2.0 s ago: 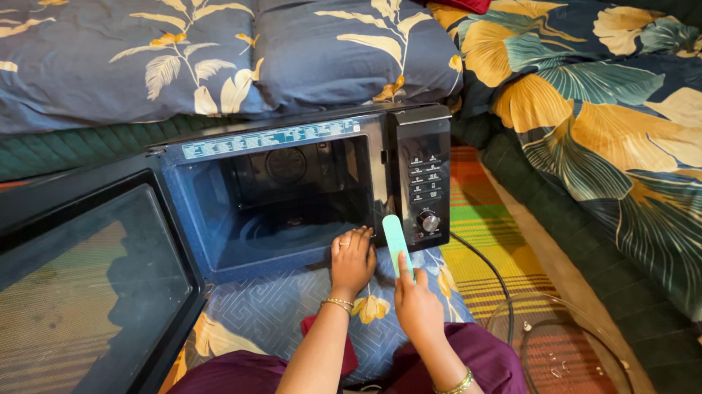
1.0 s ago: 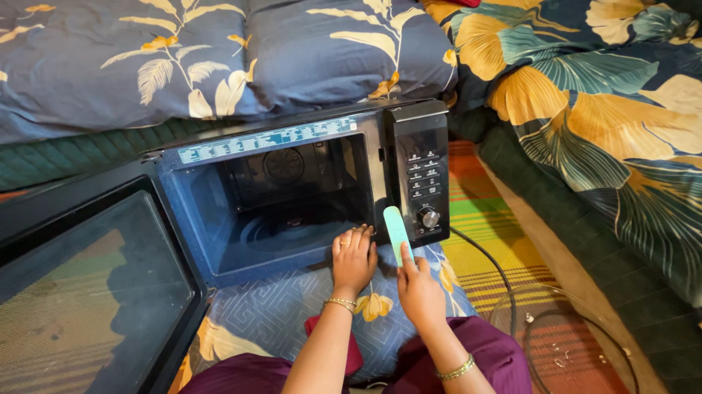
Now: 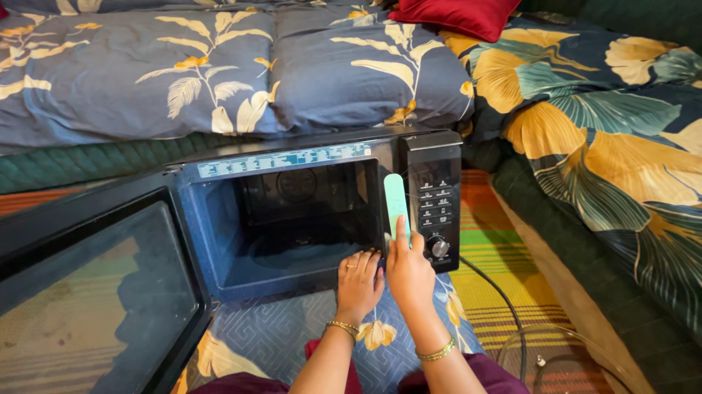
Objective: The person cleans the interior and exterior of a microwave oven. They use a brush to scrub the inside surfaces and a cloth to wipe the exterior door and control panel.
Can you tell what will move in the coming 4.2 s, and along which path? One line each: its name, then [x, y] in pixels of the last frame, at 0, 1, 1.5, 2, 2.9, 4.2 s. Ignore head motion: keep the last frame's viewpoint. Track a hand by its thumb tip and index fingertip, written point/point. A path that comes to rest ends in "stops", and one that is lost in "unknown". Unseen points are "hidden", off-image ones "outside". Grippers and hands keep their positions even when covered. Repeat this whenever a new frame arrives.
mint green hand brush: [398, 213] [403, 260] [410, 282] [402, 261] [404, 197] [393, 271]
right hand: [390, 242]/[402, 217] [401, 293]/[408, 264] [409, 318]/[416, 288] [399, 292]/[406, 265] [395, 229]/[409, 203] [402, 302]/[414, 267]

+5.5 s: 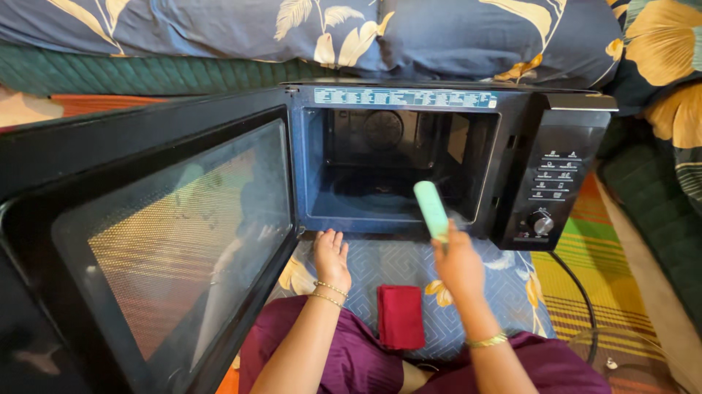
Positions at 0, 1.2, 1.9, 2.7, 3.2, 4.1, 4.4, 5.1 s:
mint green hand brush: [435, 218] [380, 256] [404, 257] [393, 261] [457, 269] [312, 126] [321, 188] [358, 132]
left hand: [329, 233]/[323, 227] [322, 225]/[340, 222] [332, 226]/[345, 224] [324, 229]/[330, 224] [316, 229]/[321, 226] [328, 240]/[336, 232] [324, 242]/[340, 235] [336, 238]/[353, 235]
right hand: [435, 241]/[452, 219] [389, 275]/[395, 261] [410, 287]/[419, 256] [393, 259]/[386, 265] [461, 263]/[452, 270] [301, 159]/[324, 109] [322, 222]/[331, 178] [347, 162]/[370, 125]

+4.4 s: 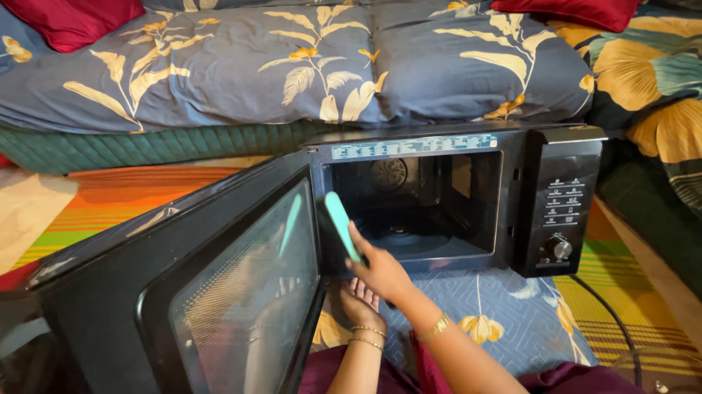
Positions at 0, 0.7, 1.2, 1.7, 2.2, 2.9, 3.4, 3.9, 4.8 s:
mint green hand brush: [344, 232] [376, 176] [485, 183] [429, 183] [460, 170] [420, 173] [514, 175] [448, 273] [458, 269]
black microwave door with flower print: [230, 290] [230, 290] [230, 290] [230, 290] [230, 290] [230, 290] [230, 290] [230, 290] [247, 308]
left hand: [342, 285]/[355, 276] [357, 279]/[370, 275] [360, 277]/[372, 278] [358, 278]/[369, 280] [358, 275]/[368, 278] [360, 277]/[371, 280] [355, 272]/[365, 276] [338, 277]/[343, 271] [317, 295]/[313, 288]
right hand: [349, 265]/[353, 221] [368, 205]/[387, 169] [457, 206]/[500, 182] [416, 211]/[441, 180] [439, 201]/[473, 170] [405, 204]/[433, 169] [495, 210]/[525, 175] [453, 308]/[455, 270] [452, 306]/[449, 280]

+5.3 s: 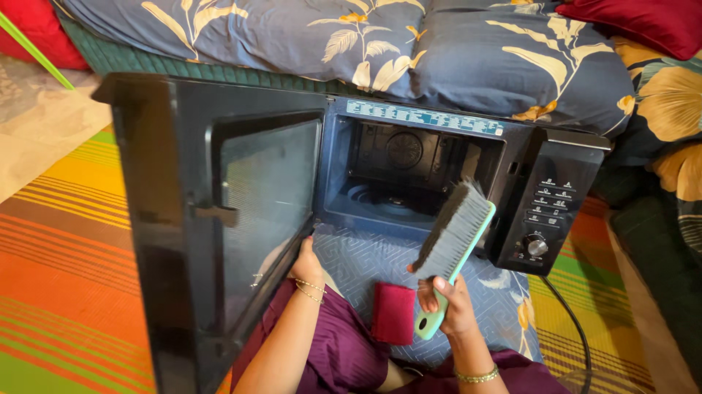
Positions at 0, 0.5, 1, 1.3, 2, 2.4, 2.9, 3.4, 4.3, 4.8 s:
mint green hand brush: [451, 252] [493, 306] [556, 283] [547, 279] [563, 250] [504, 237] [461, 239] [587, 254] [563, 219] [548, 251]
black microwave door with flower print: [247, 219] [374, 240] [410, 208] [410, 186] [400, 166] [400, 162] [396, 166] [396, 161] [405, 172] [405, 172]
left hand: [307, 236]/[304, 236] [338, 248]/[308, 240] [365, 265]/[379, 260] [370, 267]/[390, 258] [380, 246]/[392, 237] [383, 246]/[395, 234] [382, 246]/[394, 240] [380, 242]/[392, 234] [385, 248]/[397, 257] [382, 245]/[393, 257]
right hand: [439, 279]/[413, 269] [491, 358]/[460, 325] [550, 311]/[525, 286] [540, 292]/[515, 292] [544, 258]/[540, 258] [481, 253]/[522, 234] [447, 260]/[478, 240] [558, 258]/[589, 250] [540, 235]/[576, 203] [553, 279]/[557, 247]

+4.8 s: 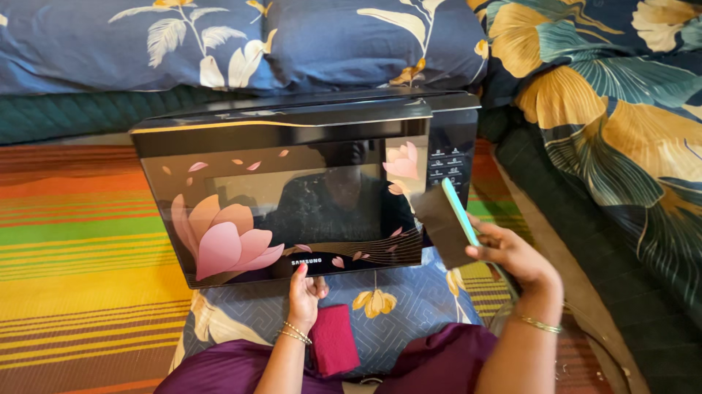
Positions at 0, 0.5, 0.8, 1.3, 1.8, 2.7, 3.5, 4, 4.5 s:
mint green hand brush: [457, 224] [473, 176] [512, 180] [440, 183] [449, 180] [456, 180] [479, 177] [291, 268] [285, 319]
left hand: [301, 266]/[317, 273] [294, 261]/[323, 266] [297, 259]/[327, 267] [294, 259]/[329, 265] [296, 260]/[331, 268] [299, 260]/[331, 264] [303, 265]/[325, 270] [297, 275]/[332, 264] [236, 299]/[262, 273]
right hand: [469, 253]/[464, 216] [453, 202]/[491, 172] [487, 197]/[521, 174] [427, 210]/[449, 176] [436, 203]/[455, 172] [438, 200]/[471, 176] [460, 211]/[488, 195] [317, 284]/[321, 251] [317, 318]/[305, 287]

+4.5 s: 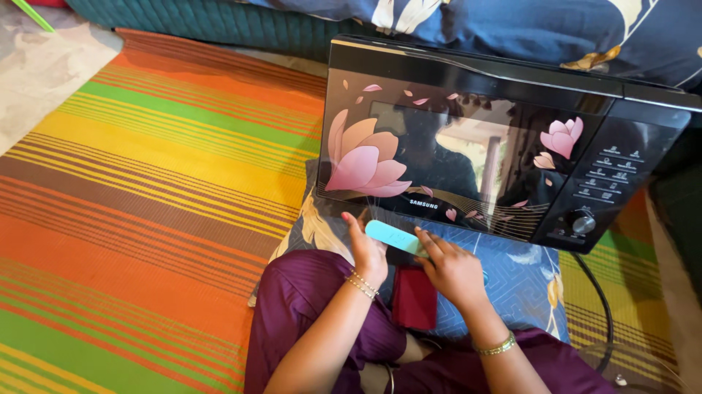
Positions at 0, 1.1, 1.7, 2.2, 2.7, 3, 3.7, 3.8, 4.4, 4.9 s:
mint green hand brush: [404, 242] [464, 245] [473, 240] stops
folded red cloth: [415, 298] [415, 298] [420, 261] [504, 211] [568, 146] [547, 115] [375, 50] [369, 37] [351, 84] [343, 107]
left hand: [346, 218]/[369, 207] [428, 266]/[408, 235] [431, 257]/[420, 244] [430, 232]/[415, 192] [393, 210]/[368, 169] [340, 174]/[314, 156] [319, 166]/[310, 155] [319, 165]/[310, 154] [307, 165]/[304, 156] [301, 167]/[300, 158]
right hand: [418, 258]/[419, 227] [466, 254]/[474, 230] [428, 277]/[426, 250] [495, 228]/[522, 207] [522, 150]/[590, 142] [486, 99]/[565, 97] [327, 81]/[372, 31] [320, 66]/[365, 14] [308, 117]/[342, 67] [304, 137]/[334, 90]

